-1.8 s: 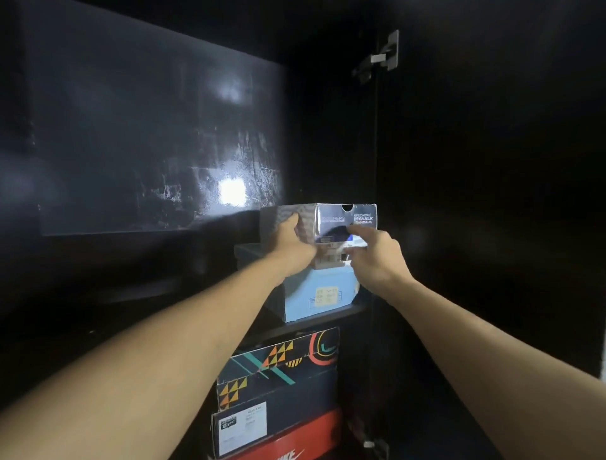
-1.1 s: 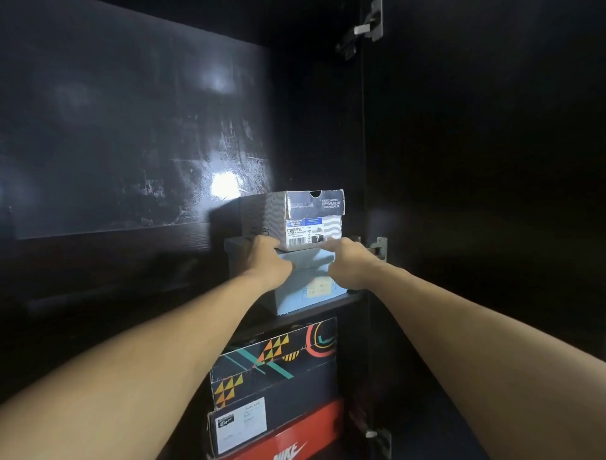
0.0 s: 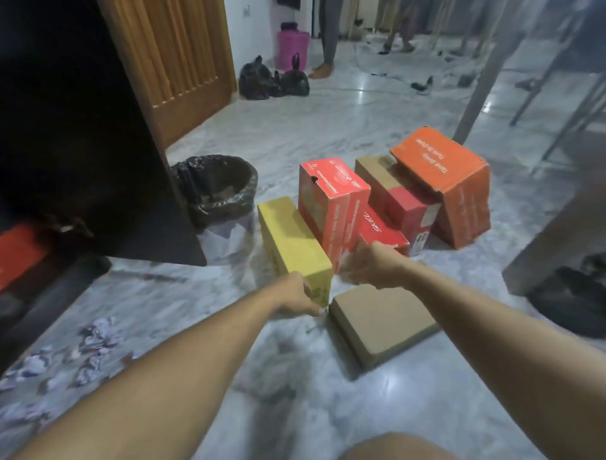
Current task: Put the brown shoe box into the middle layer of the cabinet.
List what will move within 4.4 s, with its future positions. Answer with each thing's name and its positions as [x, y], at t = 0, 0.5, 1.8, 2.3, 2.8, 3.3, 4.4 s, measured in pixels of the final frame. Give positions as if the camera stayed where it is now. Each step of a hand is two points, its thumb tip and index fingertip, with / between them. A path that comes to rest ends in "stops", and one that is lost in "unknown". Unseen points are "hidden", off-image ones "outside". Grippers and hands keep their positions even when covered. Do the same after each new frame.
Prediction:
plain brown shoe box: [381, 324] [389, 306] [314, 326] [277, 352] [258, 359] [212, 361] hidden
left hand: [325, 315]/[309, 309] [363, 345]/[353, 324] [262, 335]/[254, 315] [235, 324]/[208, 335] [246, 378]/[232, 374] [231, 388]/[198, 354] unknown
right hand: [351, 275]/[352, 274] [423, 316]/[439, 286] [366, 331]/[372, 305] [333, 337]/[340, 337] [318, 378]/[325, 331] [269, 380]/[269, 330] outside

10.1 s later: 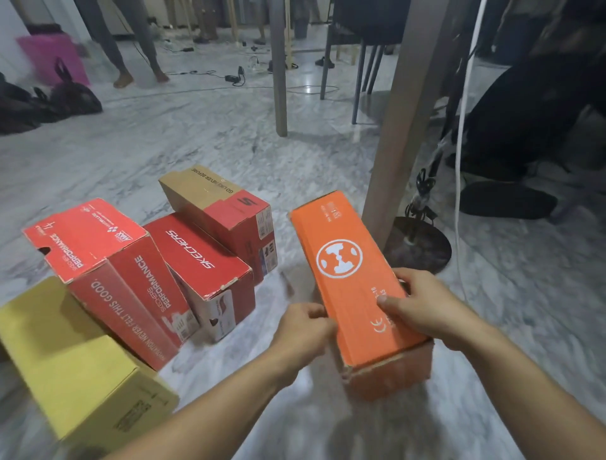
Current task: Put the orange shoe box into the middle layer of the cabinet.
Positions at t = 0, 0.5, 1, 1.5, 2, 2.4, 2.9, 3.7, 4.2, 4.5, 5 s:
orange Dr.OSHA shoe box: [360, 289] [336, 327] [334, 334] [321, 355] hidden hidden hidden hidden hidden hidden hidden
left hand: [338, 328]/[341, 329] [306, 372]/[310, 333] [301, 392]/[273, 341] outside/[187, 348] unknown
right hand: [377, 298]/[373, 288] [434, 314]/[432, 309] [397, 320]/[400, 303] [409, 356]/[405, 272] outside/[175, 273] unknown

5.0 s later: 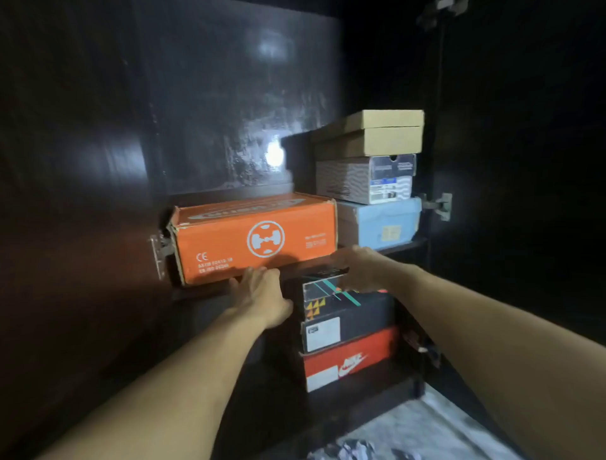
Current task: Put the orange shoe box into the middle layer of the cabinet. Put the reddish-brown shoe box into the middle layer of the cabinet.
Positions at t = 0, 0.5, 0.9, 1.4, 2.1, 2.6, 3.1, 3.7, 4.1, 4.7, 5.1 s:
left hand: [291, 301]/[279, 280] [567, 416]/[513, 366] outside outside unknown
right hand: [343, 282]/[329, 263] outside outside unknown

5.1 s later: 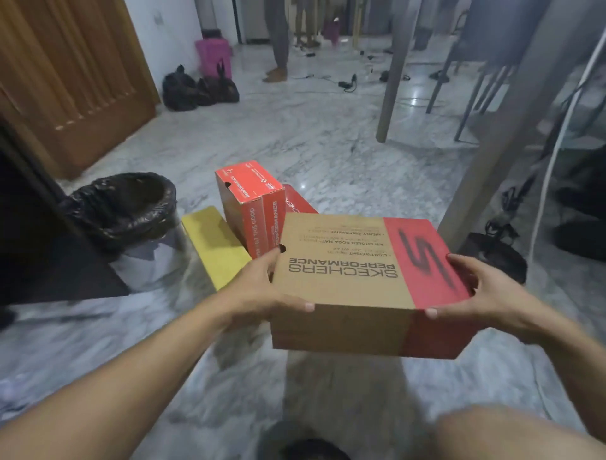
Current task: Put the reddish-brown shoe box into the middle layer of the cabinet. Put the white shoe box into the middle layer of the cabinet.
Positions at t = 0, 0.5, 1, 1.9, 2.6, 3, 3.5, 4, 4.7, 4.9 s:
brown and red Skechers shoe box: [369, 283] [33, 326] hidden hidden hidden hidden hidden hidden hidden hidden
white and red Skechers shoe box: [296, 200] [296, 200] [296, 200] [296, 200] [296, 200] [296, 200] [296, 200] [296, 200] [303, 225] [304, 222]
left hand: [307, 311]/[298, 265] outside unknown
right hand: [432, 324]/[440, 255] [198, 334]/[237, 217] outside unknown

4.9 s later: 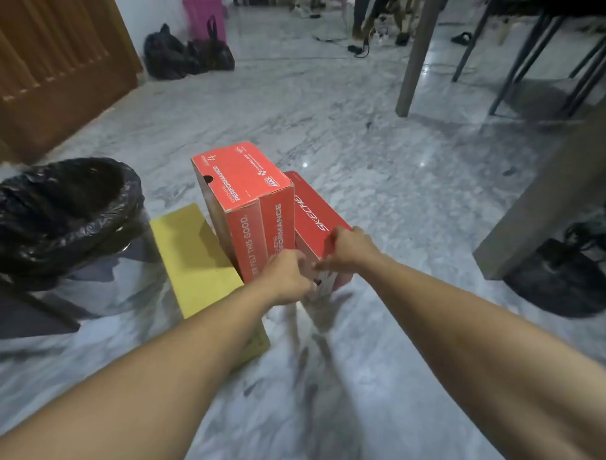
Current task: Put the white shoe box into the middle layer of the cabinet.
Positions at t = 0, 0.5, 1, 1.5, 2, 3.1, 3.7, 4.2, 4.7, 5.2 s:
white and red Skechers shoe box: [318, 228] [367, 268] [400, 295] [420, 276] [482, 269] hidden hidden hidden hidden hidden
left hand: [317, 286]/[310, 264] [324, 291]/[317, 267] [352, 301]/[336, 279] [352, 268]/[332, 239] [320, 240]/[259, 157] unknown
right hand: [309, 267]/[332, 242] [422, 273]/[404, 249] [471, 301]/[483, 301] [496, 269]/[517, 271] outside unknown

